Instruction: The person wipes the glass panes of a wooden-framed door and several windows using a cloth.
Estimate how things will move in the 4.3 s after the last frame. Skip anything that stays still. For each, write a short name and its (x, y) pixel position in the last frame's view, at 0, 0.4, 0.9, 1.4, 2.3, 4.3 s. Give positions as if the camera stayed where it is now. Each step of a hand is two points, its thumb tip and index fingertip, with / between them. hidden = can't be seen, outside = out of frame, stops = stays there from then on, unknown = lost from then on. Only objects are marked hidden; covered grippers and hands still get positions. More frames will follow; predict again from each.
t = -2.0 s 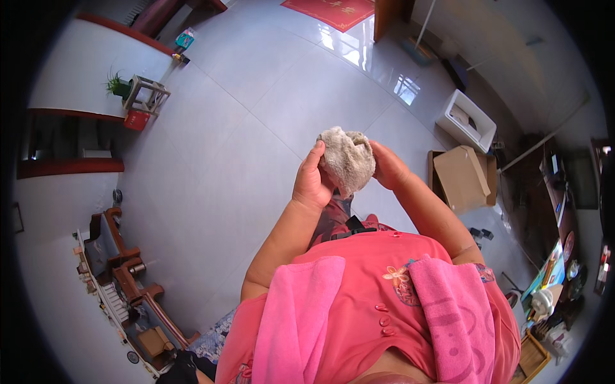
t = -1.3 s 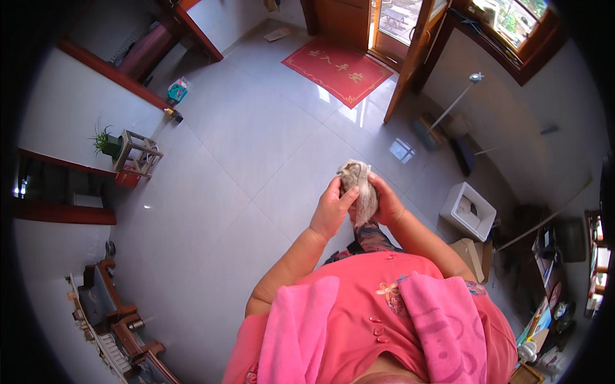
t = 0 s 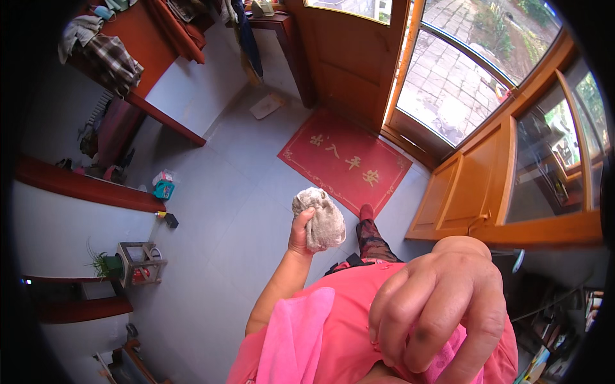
grey-white cleaning cloth: (321, 219) (313, 143) (283, 84) (279, 67) (250, 63) (211, 108)
orange wooden door with glass panes: (350, 38) (350, 38) (361, 10) (364, 10) (345, 18) (244, 5)
left hand: (312, 210)/(324, 200) (303, 133)/(313, 127) (276, 76)/(288, 75) (274, 61)/(284, 60) (249, 56)/(261, 57) (201, 101)/(208, 97)
right hand: outside (457, 52)/(439, 45) outside/(431, 7) (420, 5)/(431, 9) (375, 28)/(395, 31) (349, 46)/(351, 39)

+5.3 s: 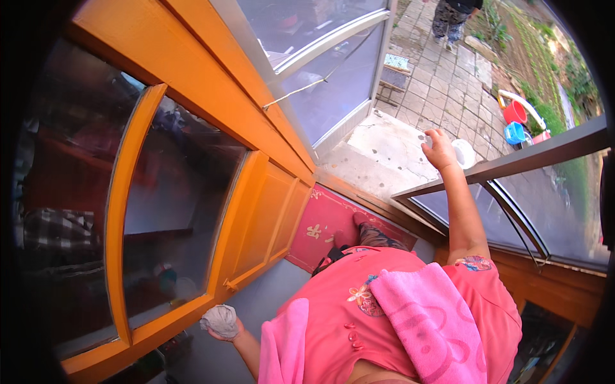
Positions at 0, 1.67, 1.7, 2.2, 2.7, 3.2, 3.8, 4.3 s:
grey-white cleaning cloth: (220, 321) (225, 324) (226, 323) (224, 319) (220, 317) (231, 317) (247, 269) (42, 216)
orange wooden door with glass panes: (159, 206) (159, 206) (159, 206) (159, 206) (159, 206) (159, 206) (159, 206) (147, 196)
metal-framed screen door with pull cord: (327, 46) (340, 47) (341, 49) (375, 87) (382, 128) (361, 142) stops
left hand: (207, 325)/(204, 313) (213, 331)/(208, 319) (213, 330)/(208, 319) (211, 326)/(206, 315) (207, 324)/(203, 313) (219, 325)/(216, 313) (272, 307)/(224, 265) (106, 346)/(94, 329)
right hand: (423, 143)/(426, 133) (361, 97)/(366, 96) (362, 101)/(367, 100) (354, 155)/(359, 150) (331, 189)/(336, 185) (343, 182)/(340, 166) (252, 264)/(231, 237) (82, 245)/(44, 241)

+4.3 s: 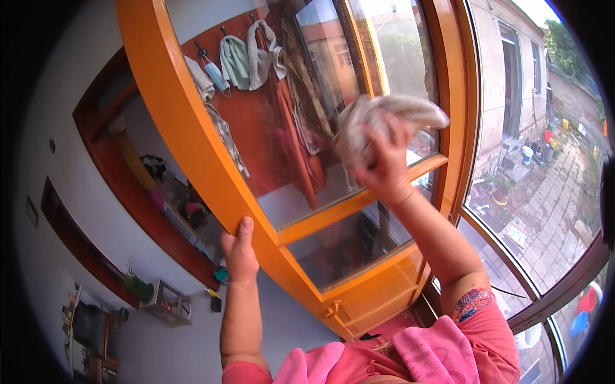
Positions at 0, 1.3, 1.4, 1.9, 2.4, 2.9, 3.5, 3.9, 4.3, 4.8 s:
grey-white cleaning cloth: (380, 125) outside outside outside outside outside outside outside (272, 38) (297, 155)
orange wooden door with glass panes: (351, 202) (345, 204) (348, 206) (347, 209) (364, 205) (362, 204) (361, 207) (363, 206) (352, 208) (353, 212)
left hand: (246, 218)/(238, 203) (242, 222)/(236, 206) (242, 224)/(238, 209) (249, 222)/(242, 207) (253, 228)/(246, 212) (253, 225)/(245, 210) (251, 223)/(245, 208) (246, 225)/(241, 209) (240, 224)/(235, 208) (237, 221)/(235, 205)
right hand: (362, 165)/(370, 131) (257, 10)/outside outside outside outside outside outside outside (282, 69)/(263, 36) (321, 187)/(299, 171)

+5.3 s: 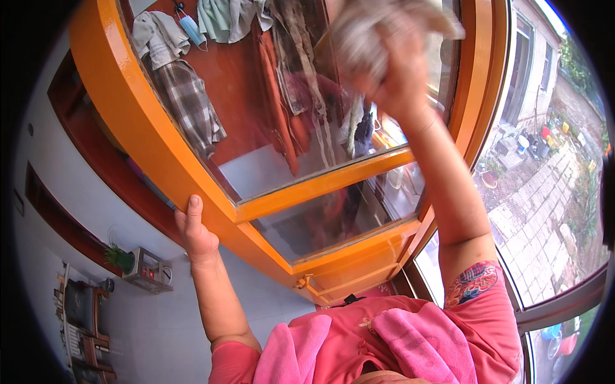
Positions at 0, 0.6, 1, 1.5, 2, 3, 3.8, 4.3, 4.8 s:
grey-white cleaning cloth: (380, 34) outside outside (259, 71) (314, 84) (432, 104) (396, 157) (260, 206) (406, 159)
orange wooden door with glass panes: (332, 180) (339, 174) (342, 173) (333, 175) (334, 177) (330, 170) (322, 181) (331, 175) (305, 188)
left hand: (191, 196)/(192, 176) (193, 193)/(193, 173) (190, 200)/(191, 178) (184, 200)/(185, 179) (180, 197)/(183, 180) (176, 194)/(179, 179) (178, 197)/(181, 179) (184, 191)/(188, 170) (187, 193)/(186, 170)
right hand: (352, 67)/(368, 22) outside outside (281, 106)/(242, 85) (315, 128)/(297, 104) (418, 123)/(439, 95) (387, 176)/(395, 144) (264, 238)/(242, 223) (394, 175)/(406, 143)

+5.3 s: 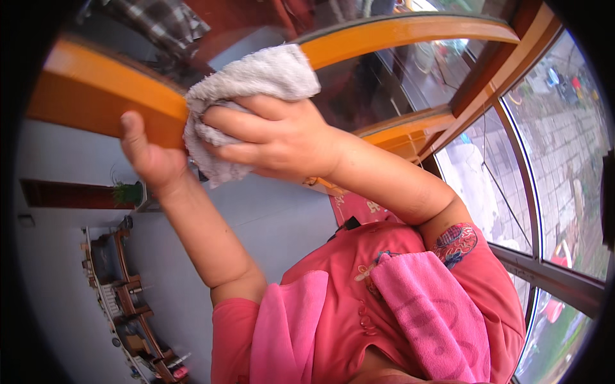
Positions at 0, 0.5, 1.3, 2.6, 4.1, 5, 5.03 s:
grey-white cleaning cloth: (245, 101) (499, 75) (338, 158) hidden hidden hidden hidden
orange wooden door with glass panes: (346, 48) (328, 61) (324, 56) (345, 35) (347, 38) (340, 36) (338, 35)
left hand: (120, 116)/(134, 82) (114, 116)/(118, 90) (116, 111)/(121, 86) (159, 86)/(161, 63) (151, 99)/(152, 76) (157, 100)/(152, 76) (156, 101)/(152, 78)
right hand: (246, 150)/(229, 142) (475, 74)/(508, 72) (341, 181)/(327, 163) unknown

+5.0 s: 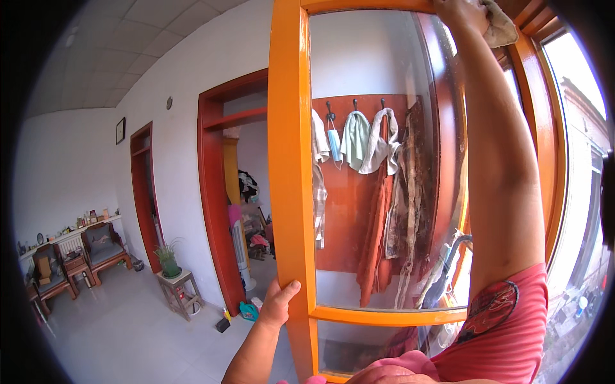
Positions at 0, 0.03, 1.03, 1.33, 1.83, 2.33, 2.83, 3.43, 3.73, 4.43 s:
grey-white cleaning cloth: (494, 24) (493, 26) (501, 35) (503, 38) (404, 39) (283, 77) (294, 81) (293, 89) (285, 111) (464, 48)
left hand: (296, 283)/(298, 267) (296, 282)/(298, 267) (290, 285)/(293, 267) (289, 282)/(291, 266) (302, 282)/(306, 269) (305, 278)/(310, 266) (305, 275)/(311, 262) (306, 272)/(312, 261) (306, 271)/(312, 259) (298, 272)/(304, 261)
right hand: outside outside outside (463, 5)/(467, 10) (267, 21)/(285, 11) (285, 89)/(281, 62) (288, 107)/(289, 79) (285, 119)/(289, 97) (284, 137)/(269, 105) (423, 3)/outside

